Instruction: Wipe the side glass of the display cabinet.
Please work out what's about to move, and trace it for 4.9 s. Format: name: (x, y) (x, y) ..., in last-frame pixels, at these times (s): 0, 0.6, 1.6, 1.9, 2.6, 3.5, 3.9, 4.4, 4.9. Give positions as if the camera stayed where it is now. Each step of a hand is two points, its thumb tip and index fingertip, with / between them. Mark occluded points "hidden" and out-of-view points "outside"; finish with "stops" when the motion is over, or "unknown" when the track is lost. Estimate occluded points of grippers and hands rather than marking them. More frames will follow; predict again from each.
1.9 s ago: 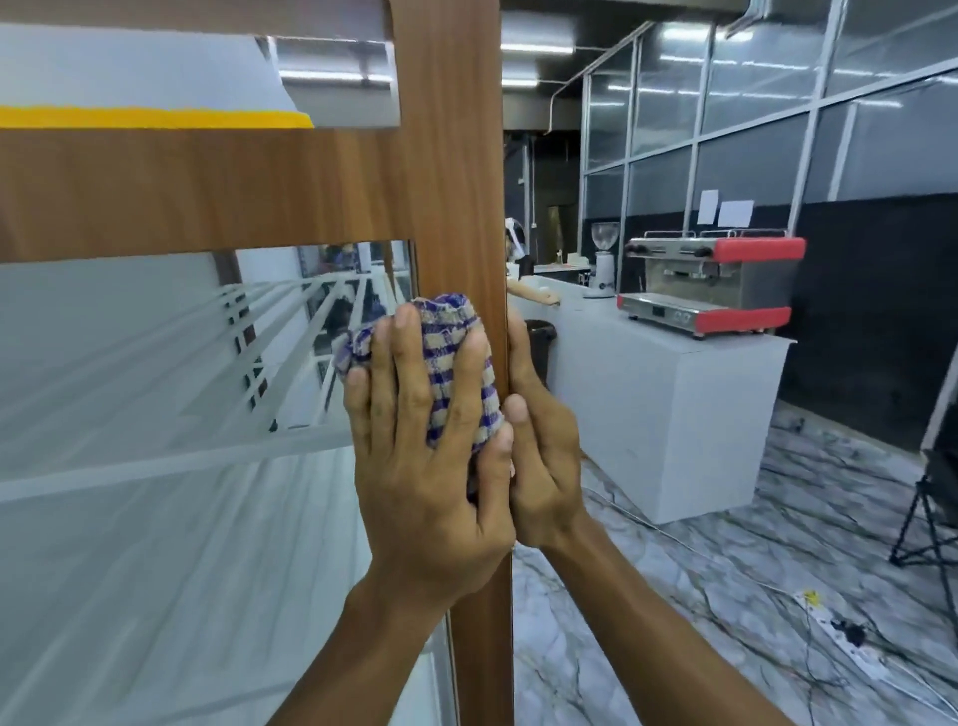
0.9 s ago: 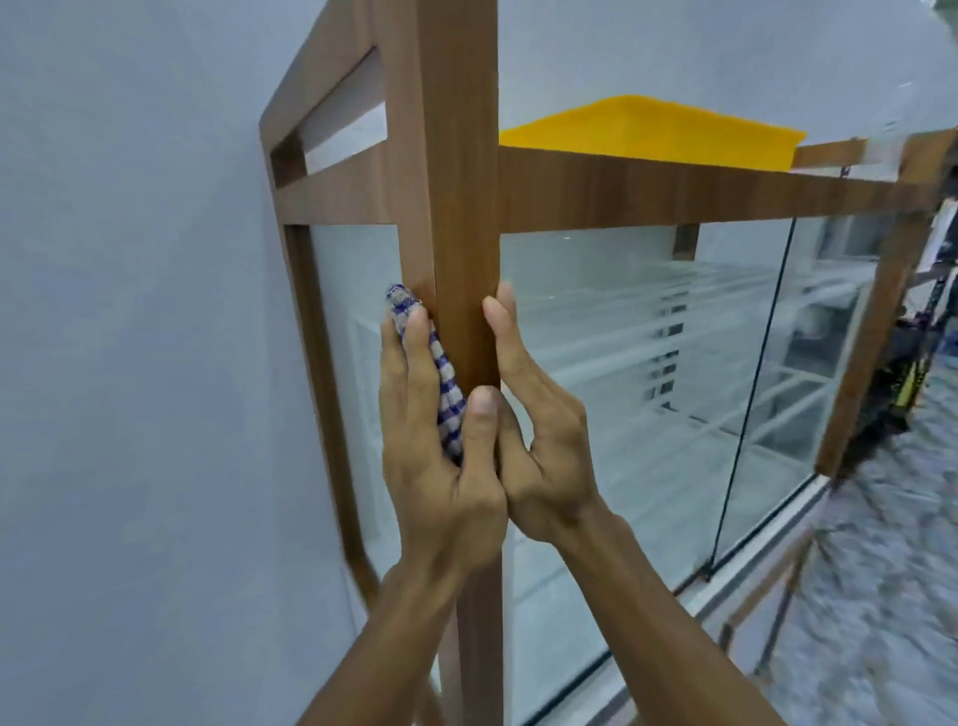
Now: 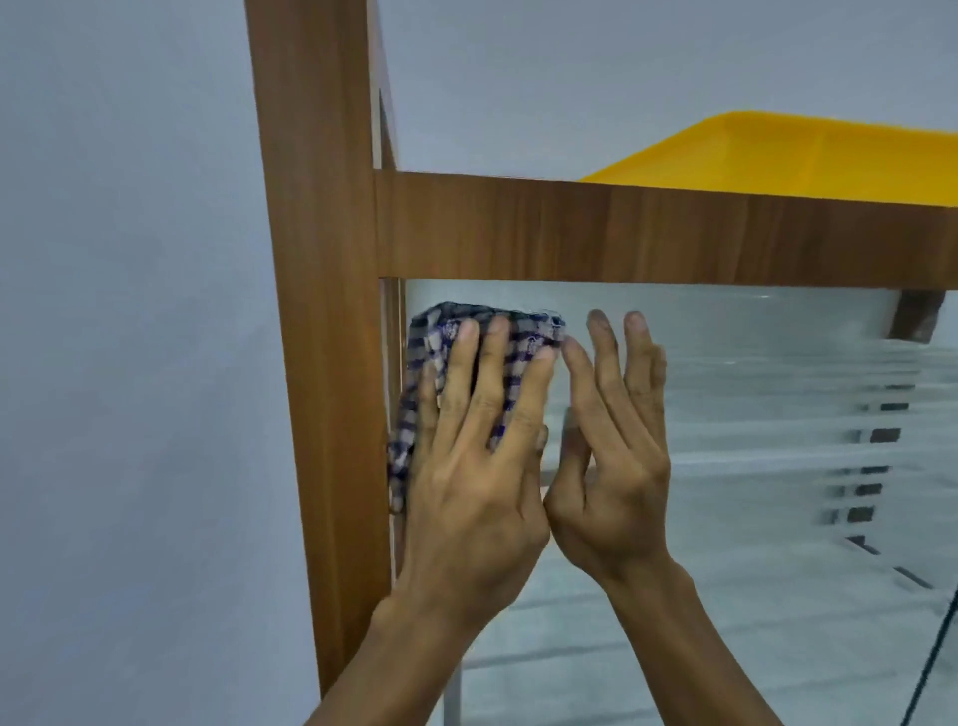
blue and white checkered cloth: (470, 389) (471, 364) (543, 359) (708, 360) (908, 354) (935, 356) (888, 390) (667, 374) (498, 459)
left hand: (535, 414)/(530, 338) (519, 382)/(487, 306) (591, 362)/(566, 298) (758, 370)/(741, 298) outside/(949, 294) outside (918, 421)/(927, 355) (703, 407)/(698, 331) (550, 465)/(511, 397)
right hand: (571, 404)/(576, 337) (610, 410)/(599, 330) (736, 378)/(740, 318) (836, 365)/(841, 303) outside outside (948, 413)/outside (747, 406)/(742, 333) (611, 458)/(611, 391)

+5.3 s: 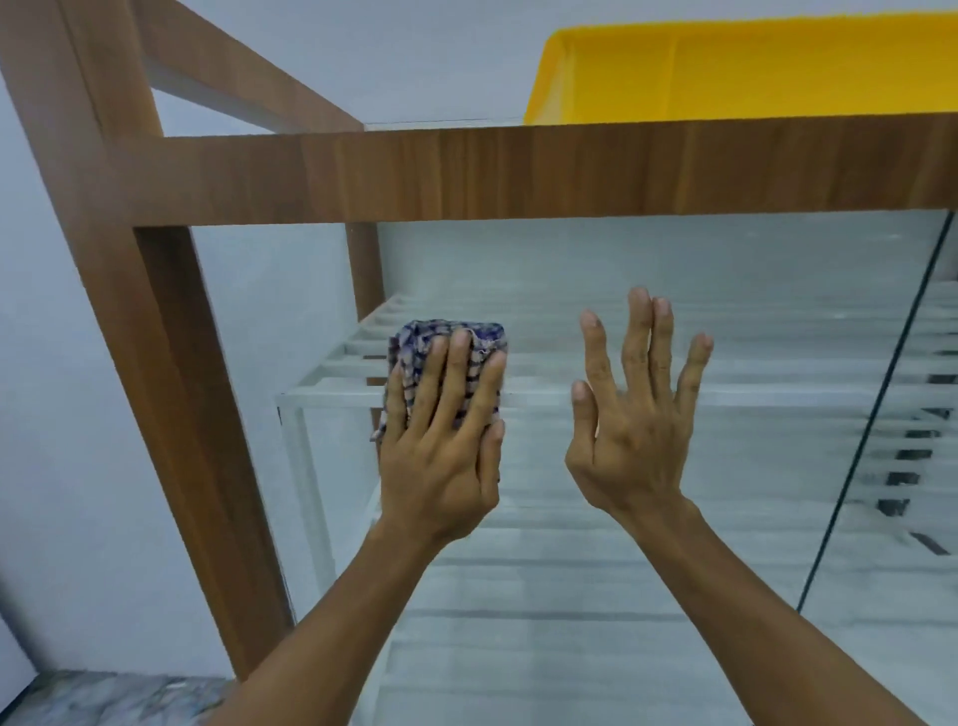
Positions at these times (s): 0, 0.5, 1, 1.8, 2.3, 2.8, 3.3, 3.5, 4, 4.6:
blue and white checkered cloth: (445, 382) (629, 325) (812, 342) (628, 396) (379, 382) (352, 417) (405, 436) (447, 395) (664, 433) (766, 489)
left hand: (493, 409)/(485, 344) (683, 351)/(671, 279) (859, 378)/(874, 302) (666, 429)/(675, 362) (427, 411)/(408, 345) (404, 443)/(380, 386) (445, 469)/(435, 407) (502, 424)/(481, 353) (706, 484)/(721, 415) (808, 539)/(851, 488)
right hand: (589, 367)/(603, 301) (771, 375)/(808, 308) (923, 394)/(950, 329) (704, 412)/(718, 348) (454, 407)/(459, 345) (421, 429)/(418, 369) (522, 440)/(524, 383) (559, 433)/(566, 375) (737, 466)/(771, 405) (832, 541)/(887, 502)

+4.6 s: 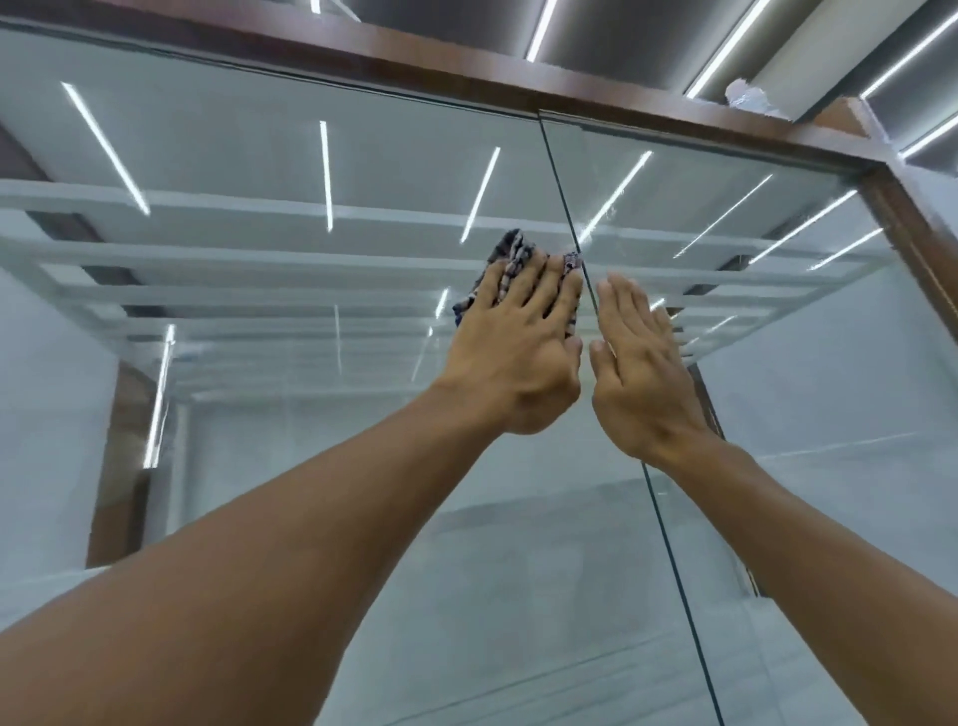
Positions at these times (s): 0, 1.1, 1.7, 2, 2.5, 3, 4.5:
blue and white checkered cloth: (518, 290) outside (290, 331) (372, 313) (549, 355) (340, 380) (352, 443)
left hand: (573, 323)/(570, 256) outside (356, 364)/(346, 275) (434, 345)/(424, 263) (608, 395)/(603, 319) (407, 423)/(406, 333) (411, 497)/(420, 398)
right hand: (599, 337)/(608, 278) (57, 385)/(81, 290) (393, 378)/(398, 301) (512, 372)/(509, 305) (631, 377)/(642, 321) (427, 421)/(437, 332) (479, 467)/(470, 385)

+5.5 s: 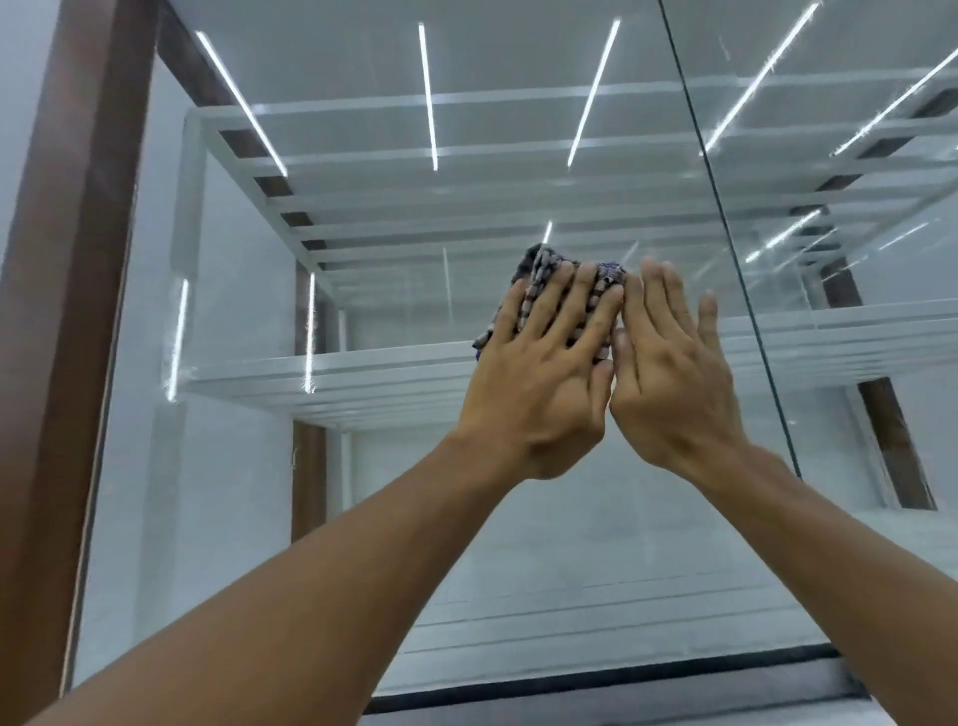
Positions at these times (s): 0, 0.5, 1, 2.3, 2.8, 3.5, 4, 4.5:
blue and white checkered cloth: (554, 310) (275, 325) (285, 360) (561, 360) (194, 389) (398, 400) (658, 371) (592, 449)
left hand: (604, 355)/(608, 279) (326, 357)/(320, 276) (337, 400)/(331, 315) (609, 411)/(610, 330) (254, 419)/(238, 332) (457, 438)/(438, 353) (718, 414)/(713, 329) (653, 513)/(652, 421)
right hand: (626, 332)/(639, 266) (370, 357)/(379, 285) (398, 387)/(398, 315) (631, 402)/(643, 327) (318, 428)/(326, 347) (511, 450)/(514, 370) (747, 440)/(772, 363) (670, 484)/(684, 403)

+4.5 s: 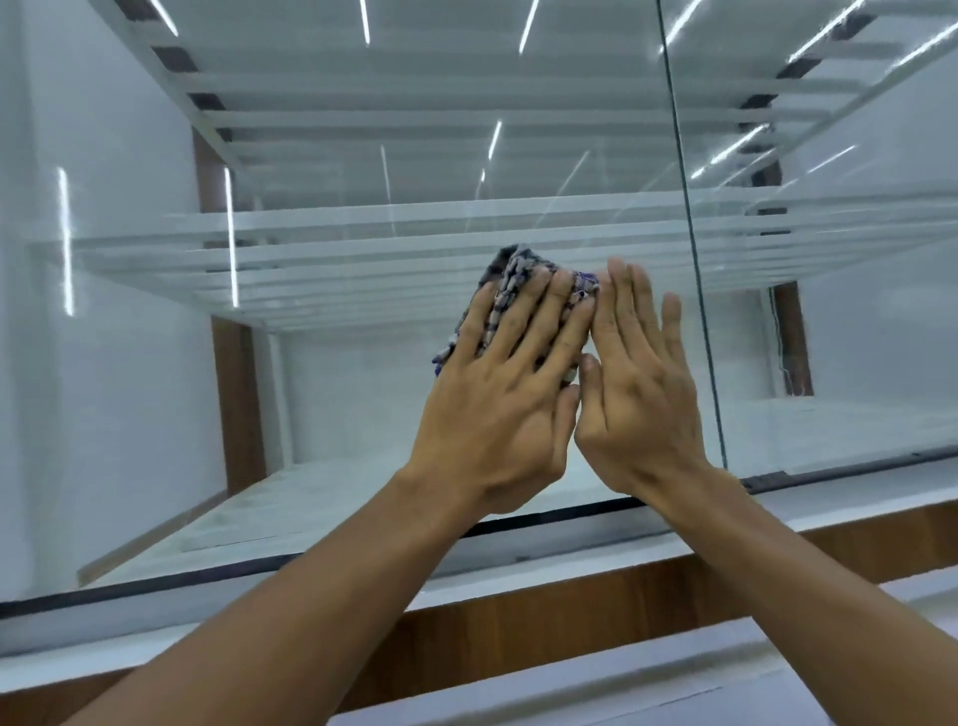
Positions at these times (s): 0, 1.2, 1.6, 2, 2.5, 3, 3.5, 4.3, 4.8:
blue and white checkered cloth: (519, 319) (280, 342) (544, 325) (627, 406) (612, 442) (328, 465) (46, 467) outside outside
left hand: (573, 377)/(578, 290) (345, 393)/(327, 299) (586, 380)/(606, 298) (660, 479)/(692, 405) (619, 515)/(676, 477) (330, 531)/(395, 469) (99, 525)/(119, 419) (72, 307)/(20, 217) outside
right hand: (592, 353)/(611, 274) (370, 379)/(382, 289) (613, 380)/(658, 293) (673, 470)/(733, 384) (659, 507)/(737, 435) (390, 531)/(452, 424) (201, 585)/(250, 431) (87, 313)/(67, 211) outside

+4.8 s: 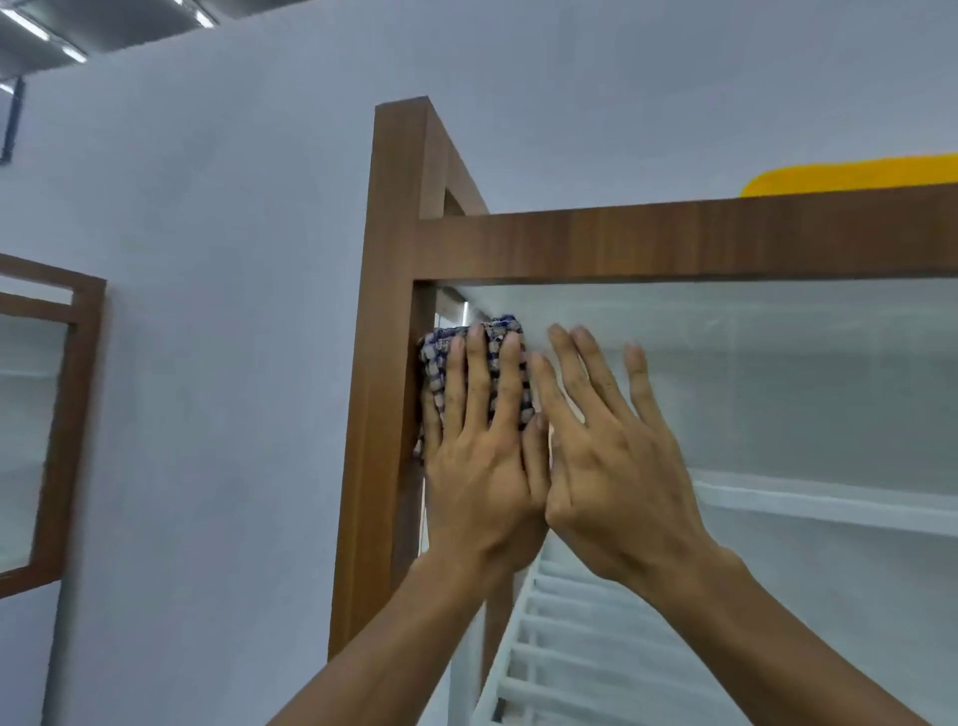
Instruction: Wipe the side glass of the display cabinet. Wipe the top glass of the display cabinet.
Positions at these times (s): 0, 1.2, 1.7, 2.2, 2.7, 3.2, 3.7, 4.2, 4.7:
blue and white checkered cloth: (476, 386) outside outside outside outside hidden hidden outside outside
left hand: (524, 413)/(496, 340) outside outside outside unknown
right hand: (550, 432)/(543, 350) outside outside outside unknown

